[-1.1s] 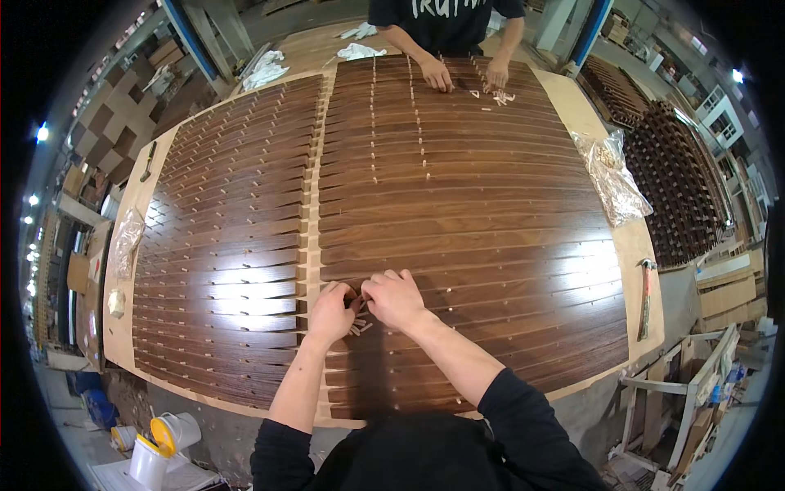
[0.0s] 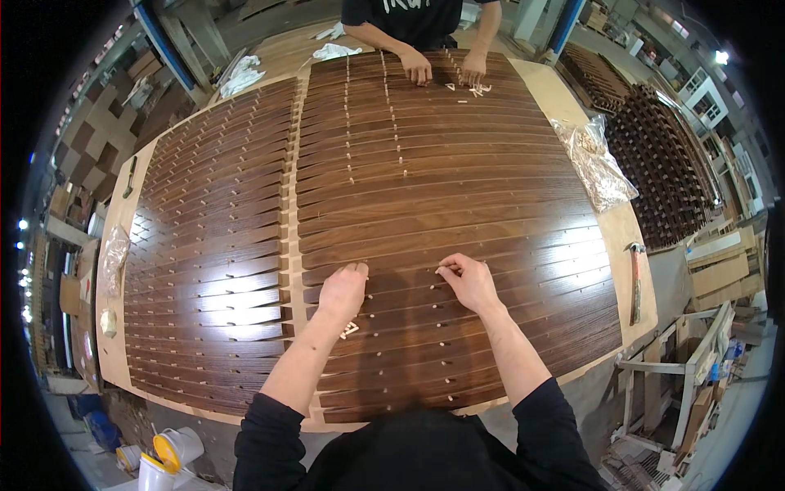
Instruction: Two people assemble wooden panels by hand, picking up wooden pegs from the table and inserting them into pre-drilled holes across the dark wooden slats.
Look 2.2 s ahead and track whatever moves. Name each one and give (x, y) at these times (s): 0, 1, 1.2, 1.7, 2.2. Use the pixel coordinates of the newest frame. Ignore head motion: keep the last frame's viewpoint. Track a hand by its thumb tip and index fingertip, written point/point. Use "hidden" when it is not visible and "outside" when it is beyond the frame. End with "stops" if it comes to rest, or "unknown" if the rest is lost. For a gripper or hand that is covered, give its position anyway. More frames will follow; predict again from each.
small light wooden peg: hidden hidden hidden (455, 301) (480, 305)
left hand: (361, 280)/(360, 278) (354, 309)/(351, 298) (365, 301)/(358, 292) (356, 306)/(359, 300) (352, 314)/(358, 297)
right hand: (441, 270)/(444, 267) (422, 277)/(427, 266) (422, 280)/(427, 260) (455, 311)/(460, 294) (479, 315)/(485, 301)

